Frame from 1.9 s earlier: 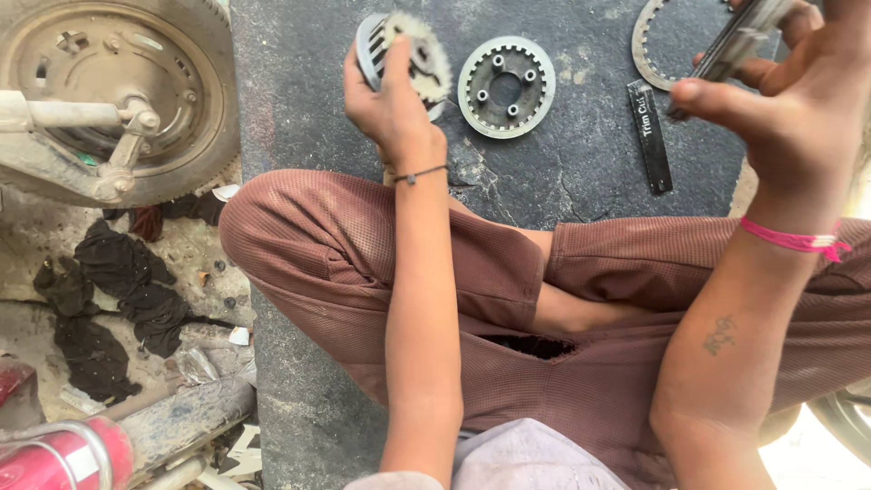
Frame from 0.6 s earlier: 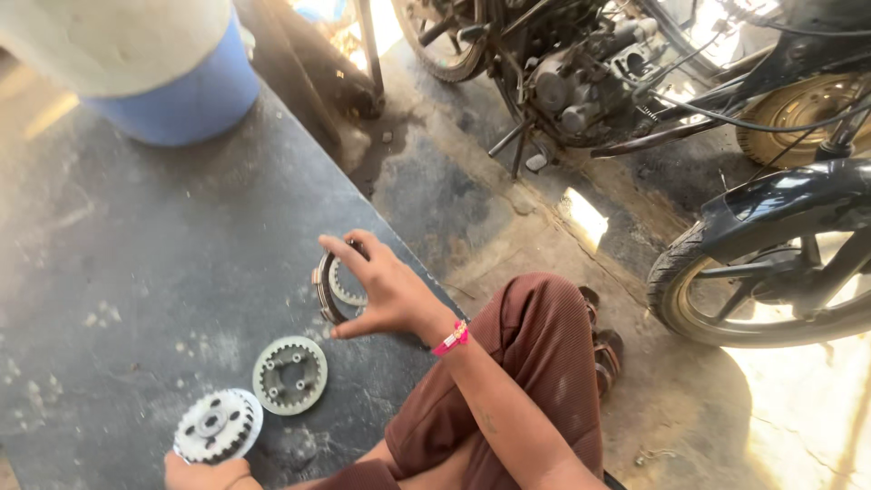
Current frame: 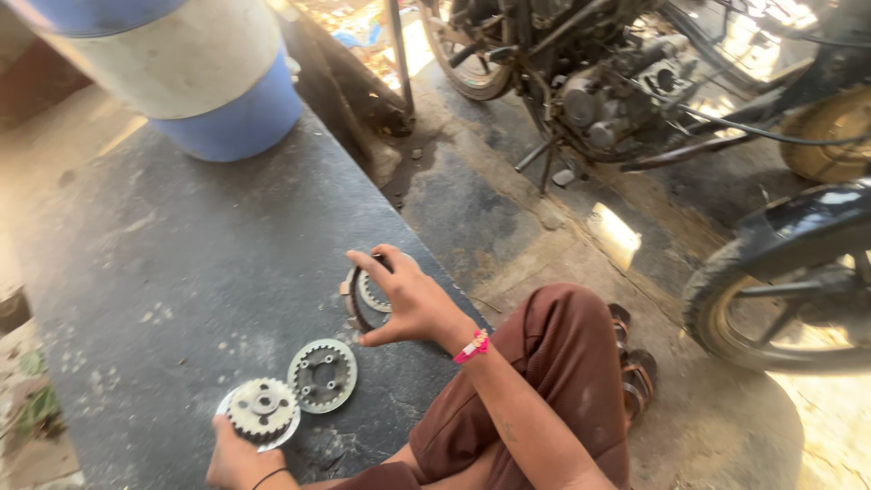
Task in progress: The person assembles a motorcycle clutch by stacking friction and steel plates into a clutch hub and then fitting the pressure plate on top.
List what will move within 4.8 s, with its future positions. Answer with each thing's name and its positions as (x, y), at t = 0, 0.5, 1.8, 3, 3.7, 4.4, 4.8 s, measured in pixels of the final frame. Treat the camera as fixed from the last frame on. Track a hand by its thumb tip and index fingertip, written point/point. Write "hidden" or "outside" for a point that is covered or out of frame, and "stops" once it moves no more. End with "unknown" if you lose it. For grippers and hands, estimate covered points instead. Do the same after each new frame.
toothed metal clutch hub: (260, 412) (268, 406) (247, 392) (262, 384) stops
stack of dark friction plates: (367, 295) (369, 298) (380, 355) (377, 374) stops
inner-toothed steel ring plate: (384, 286) (384, 286) (384, 286) (384, 287) (387, 284) (386, 277) (389, 263)
left hand: (240, 407)/(230, 405) (219, 388)/(245, 383) (188, 430)/(218, 362) (200, 422)/(231, 359) (213, 414)/(229, 365) stops
right hand: (363, 345)/(352, 252) (364, 347)/(351, 253) (387, 392)/(338, 326) (367, 314)/(369, 246) (373, 306)/(372, 253) (375, 279)/(365, 247) (394, 241)/(386, 257)

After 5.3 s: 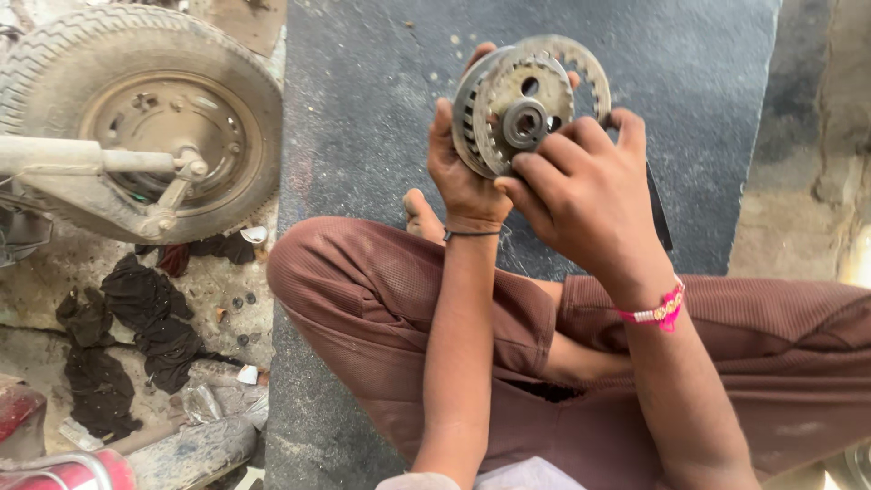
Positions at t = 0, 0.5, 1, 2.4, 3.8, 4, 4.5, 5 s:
toothed metal clutch hub: (513, 114) (517, 112) (515, 111) (541, 121) stops
inner-toothed steel ring plate: (542, 109) (518, 126) (526, 129) (549, 122) (551, 123) (547, 119) stops
left hand: (434, 103)/(487, 58) (435, 103)/(488, 53) (441, 99)/(486, 54) (467, 102)/(521, 51) (474, 102)/(528, 55) (471, 102)/(525, 54) stops
right hand: (501, 179)/(521, 169) (493, 177)/(520, 151) (498, 214)/(528, 128) (501, 215)/(568, 51) (510, 224)/(577, 44) (525, 217)/(599, 47) (521, 206)/(583, 50) (524, 205)/(581, 51)

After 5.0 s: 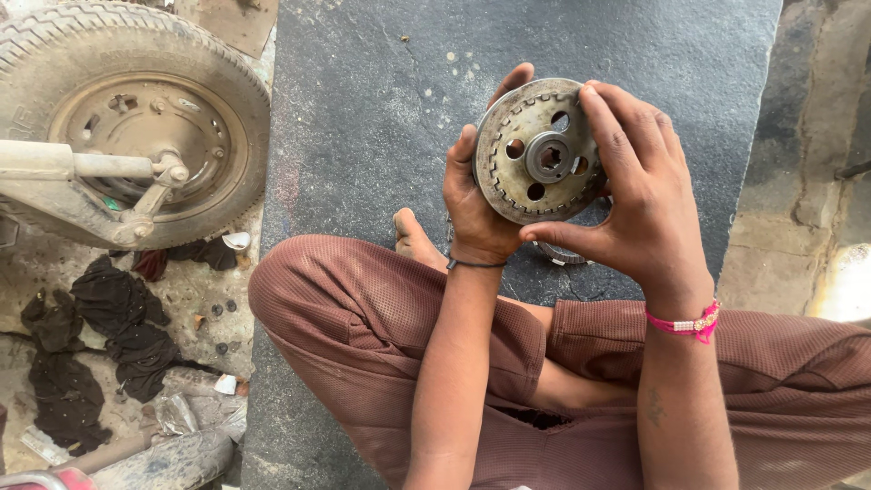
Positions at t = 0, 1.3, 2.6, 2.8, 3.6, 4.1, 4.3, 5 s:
toothed metal clutch hub: (542, 151) (539, 144) (531, 137) (533, 136) (537, 139) stops
left hand: (462, 129)/(522, 82) (459, 133)/(508, 78) (452, 140)/(494, 78) (453, 138)/(495, 82) (453, 138)/(499, 88) stops
right hand: (520, 238)/(585, 90) (509, 232)/(585, 88) (507, 225)/(589, 95) (510, 225)/(594, 93) (513, 230)/(598, 93) stops

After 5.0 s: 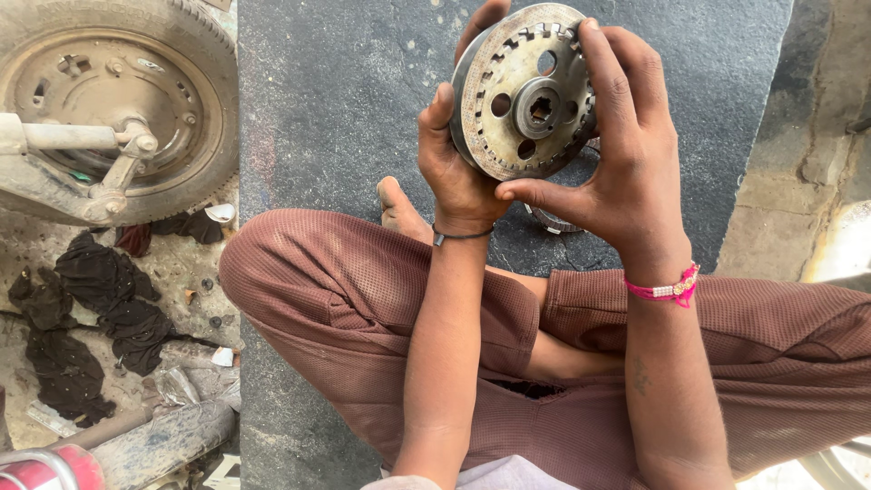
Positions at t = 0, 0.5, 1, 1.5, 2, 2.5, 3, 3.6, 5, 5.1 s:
inner-toothed steel ring plate: (532, 93) (530, 92) (529, 96) (527, 95) (530, 98) (527, 96) (522, 98) (518, 98) (514, 107) (513, 108)
left hand: (437, 96)/(490, 38) (435, 92)/(486, 30) (432, 94)/(487, 22) (431, 93)/(484, 26) (434, 95)/(486, 28) (430, 95)/(477, 39) (422, 101)/(474, 30) (421, 97)/(469, 33) (466, 121)/(496, 42) (478, 123)/(503, 48)

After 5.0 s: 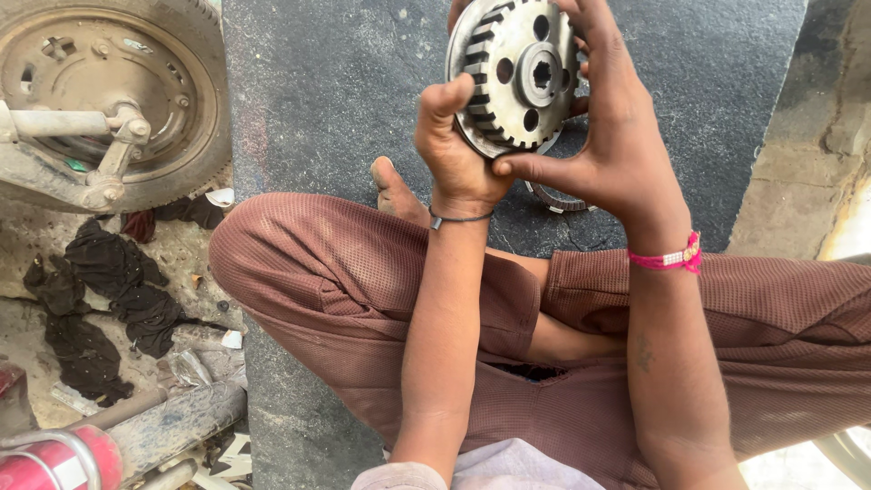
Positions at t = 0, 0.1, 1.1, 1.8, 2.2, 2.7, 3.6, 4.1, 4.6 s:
toothed metal clutch hub: (519, 72) (518, 74) (437, 81) (430, 69) (384, 68) (370, 73) (392, 74) (512, 67) (565, 88)
pressure plate with four posts: hidden hidden (517, 115) (511, 91) (513, 63) (553, 70) (572, 41) (710, 88) (652, 118)
inner-toothed steel ring plate: (510, 76) (509, 78) (430, 90) (425, 77) (383, 76) (367, 80) (389, 83) (493, 68) (546, 85)
left hand: (458, 92)/(491, 7) (472, 95)/(499, 14) (385, 71)/(419, 47) (377, 76)/(400, 20) (313, 110)/(318, 1) (288, 122)/(295, 7) (319, 107)/(355, 19) (477, 70)/outside (550, 114)/(564, 11)
right hand: (492, 179)/outside (499, 177)/outside (580, 105)/(592, 72) (490, 128)/(500, 104) (521, 66)/(552, 20) (606, 53)/(570, 42) (537, 77)/outside (718, 160)/outside (606, 199)/(719, 51)

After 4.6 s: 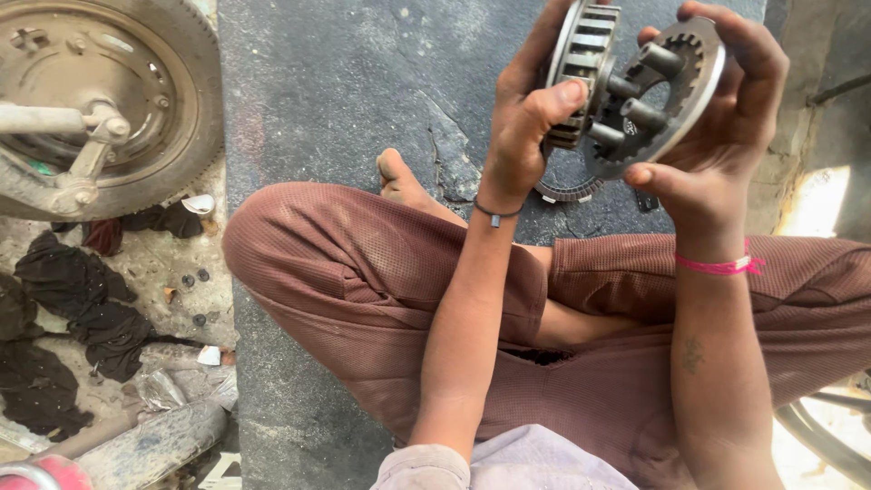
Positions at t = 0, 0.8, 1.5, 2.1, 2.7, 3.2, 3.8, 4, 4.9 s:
toothed metal clutch hub: (580, 72) (610, 84) (607, 77) (610, 87) (626, 96) (622, 96) (623, 95) (633, 92) (632, 83)
pressure plate with four posts: (663, 98) (657, 95) (646, 93) (633, 89) (649, 108) (648, 112) (651, 111) (663, 106) (666, 93)
inner-toothed steel ring plate: (562, 69) (595, 80) (593, 74) (602, 83) hidden hidden hidden hidden (644, 87)
left hand: (568, 96)/outside (607, 111)/(616, 25) (609, 104)/(617, 24) (596, 77)/(608, 11) (645, 91)/(619, 26) (656, 100)/(637, 41) (681, 112)/(644, 41) (677, 108)/(656, 39) (681, 133)/(643, 28)
right hand: (621, 175)/(722, 34) (633, 159)/(706, 29) (617, 158)/(684, 19) (636, 118)/(659, 25) (720, 89)/(667, 33) (718, 90)/(655, 42) (732, 94)/(668, 44) (743, 100)/(682, 37) (763, 91)/(673, 24)

